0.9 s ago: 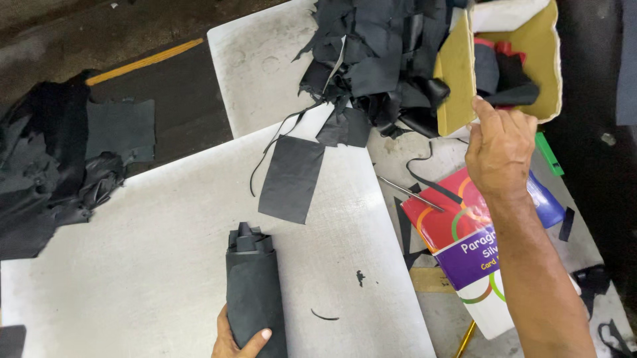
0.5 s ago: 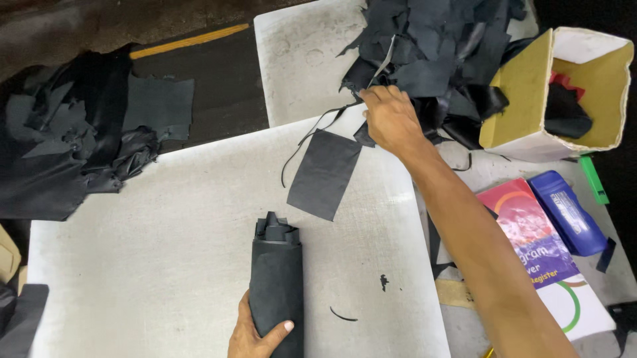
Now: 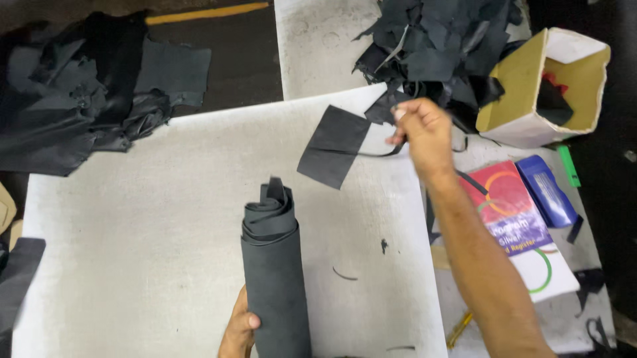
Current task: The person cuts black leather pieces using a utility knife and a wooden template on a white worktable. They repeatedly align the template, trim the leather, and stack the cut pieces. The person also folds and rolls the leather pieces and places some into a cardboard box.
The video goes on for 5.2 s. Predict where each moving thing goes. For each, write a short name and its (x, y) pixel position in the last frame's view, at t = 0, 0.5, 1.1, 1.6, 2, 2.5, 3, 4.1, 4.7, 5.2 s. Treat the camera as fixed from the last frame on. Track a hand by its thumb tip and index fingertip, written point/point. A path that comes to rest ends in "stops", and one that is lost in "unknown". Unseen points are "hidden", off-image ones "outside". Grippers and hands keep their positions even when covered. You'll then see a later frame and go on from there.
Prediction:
rolled black leather bundle: (276, 283) (261, 268) (278, 268) (277, 303) (276, 332) (271, 327) (264, 333) (260, 332) (249, 314) (222, 334)
long thin black leather strip: (373, 155) (307, 290) (301, 319) (269, 307) (265, 330) (265, 330) (256, 321) (263, 336) (245, 308) (183, 339)
left hand: (267, 305)/(279, 258) (254, 318)/(248, 256) (284, 301)/(274, 247) (276, 317)/(274, 280) (248, 306)/(253, 282) (265, 345)/(262, 347) (263, 329)/(268, 336) (260, 335)/(263, 339) (229, 323)/(221, 327) (189, 323)/(182, 327)
right hand: (393, 116)/(388, 116) (357, 320)/(353, 313) outside (296, 330)/(297, 323) (275, 302)/(288, 304) (271, 311)/(276, 310) (270, 306)/(255, 298) outside (246, 280)/(257, 296) (215, 298)/(209, 314)

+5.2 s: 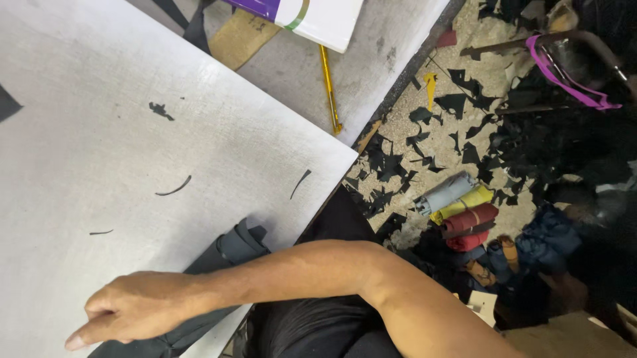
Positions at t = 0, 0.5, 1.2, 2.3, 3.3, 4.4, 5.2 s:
rolled black leather bundle: (184, 313) (98, 306) (139, 242) (162, 212) (166, 219) (171, 219) (193, 204)
long thin black leather strip: (167, 345) (110, 321) hidden hidden (172, 251) (162, 246) (194, 231)
left hand: (164, 328)/(164, 334) (86, 308)/(91, 313) (86, 312)/(102, 312) (139, 304)/(156, 303) (176, 241)/(179, 249) (160, 243)/(170, 245) (204, 249)/(157, 238)

